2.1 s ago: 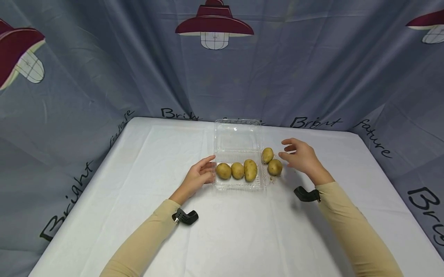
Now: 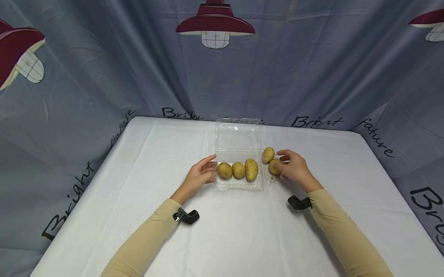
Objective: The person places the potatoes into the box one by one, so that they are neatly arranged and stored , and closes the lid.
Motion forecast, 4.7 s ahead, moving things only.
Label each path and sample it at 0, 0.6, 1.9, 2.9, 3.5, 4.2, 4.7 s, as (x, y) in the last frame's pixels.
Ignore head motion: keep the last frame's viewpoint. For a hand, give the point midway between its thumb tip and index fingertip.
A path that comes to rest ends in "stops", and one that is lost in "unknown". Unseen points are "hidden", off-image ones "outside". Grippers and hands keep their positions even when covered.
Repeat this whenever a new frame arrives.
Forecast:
yellow potato: (275, 167) (275, 166) (278, 162) (252, 161) (239, 169) (235, 174) (235, 174)
right hand: (280, 159) (277, 161) (279, 159) (252, 159) (239, 169) stops

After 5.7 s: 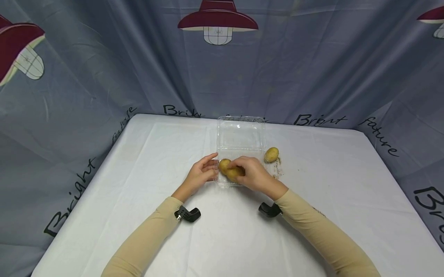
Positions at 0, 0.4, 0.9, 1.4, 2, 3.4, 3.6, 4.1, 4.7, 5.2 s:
right hand: (235, 174) (235, 171) (245, 161) (272, 141) (287, 141) (276, 148) (275, 148) (273, 149) (274, 149) (277, 148)

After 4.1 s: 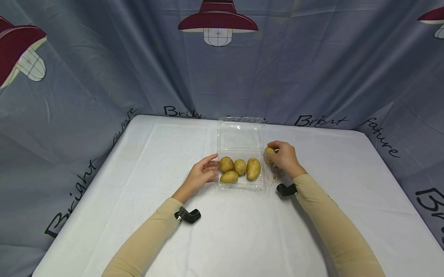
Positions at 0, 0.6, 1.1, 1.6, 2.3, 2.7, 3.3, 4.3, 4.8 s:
yellow potato: (269, 155) (270, 155) (273, 154) (273, 151) (260, 153) (253, 161) (243, 177) stops
left hand: (220, 164) (220, 165) (220, 165) (220, 165) (220, 165) (220, 165) (220, 165) (220, 163) (219, 141)
right hand: (273, 149) (274, 150) (277, 149) (277, 146) (264, 149) (258, 156) (256, 159) (268, 148) (280, 138)

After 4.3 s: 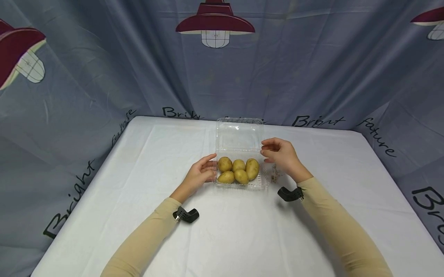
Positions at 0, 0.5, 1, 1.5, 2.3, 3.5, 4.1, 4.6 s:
clear plastic box lid: (239, 135) (239, 135) (241, 135) (241, 130) (244, 148) (242, 167) stops
left hand: (219, 164) (217, 141) (218, 122) (219, 119) (220, 142) (223, 176) (224, 176) (219, 172)
right hand: (266, 148) (278, 138) (275, 129) (274, 123) (276, 145) (272, 177) (272, 178) (273, 181)

